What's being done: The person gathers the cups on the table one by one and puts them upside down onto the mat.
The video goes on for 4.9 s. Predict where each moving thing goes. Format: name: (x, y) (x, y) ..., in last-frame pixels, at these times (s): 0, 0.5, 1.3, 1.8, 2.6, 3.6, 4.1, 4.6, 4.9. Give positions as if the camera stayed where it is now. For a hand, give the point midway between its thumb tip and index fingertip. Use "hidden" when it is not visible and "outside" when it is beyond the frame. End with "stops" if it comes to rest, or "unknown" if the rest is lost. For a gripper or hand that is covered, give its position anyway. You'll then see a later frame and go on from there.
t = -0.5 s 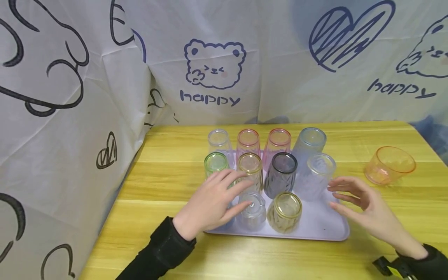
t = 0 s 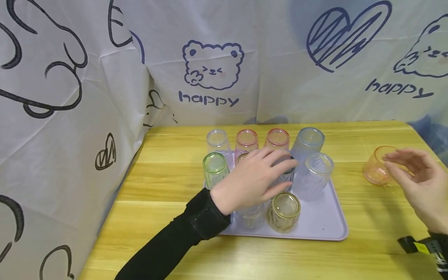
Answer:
translucent pink cup: (382, 165) (382, 165) (375, 172) (373, 171) (374, 174) (365, 177) (341, 170) (329, 169) (327, 170)
left hand: (289, 172) (320, 162) (342, 169) (346, 173) (344, 175) (319, 166) (310, 162) stops
right hand: (381, 156) (408, 142) (378, 155) (361, 160) (360, 164) (364, 167) (344, 158) (335, 160) (332, 163)

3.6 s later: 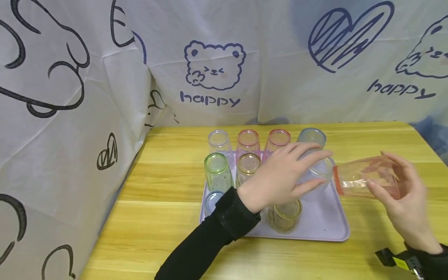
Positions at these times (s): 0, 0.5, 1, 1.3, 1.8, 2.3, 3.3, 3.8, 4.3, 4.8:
translucent pink cup: (367, 177) (344, 170) (332, 170) (330, 171) (332, 177) (332, 185) (329, 206) (325, 209) (323, 213) (322, 214)
left hand: (321, 166) (312, 163) (313, 160) (312, 162) (317, 163) (324, 167) (269, 193) (247, 200) (246, 203) (233, 202)
right hand: (366, 167) (346, 159) (337, 161) (334, 163) (328, 175) (318, 182) (317, 200) (314, 203) (310, 209) (315, 210)

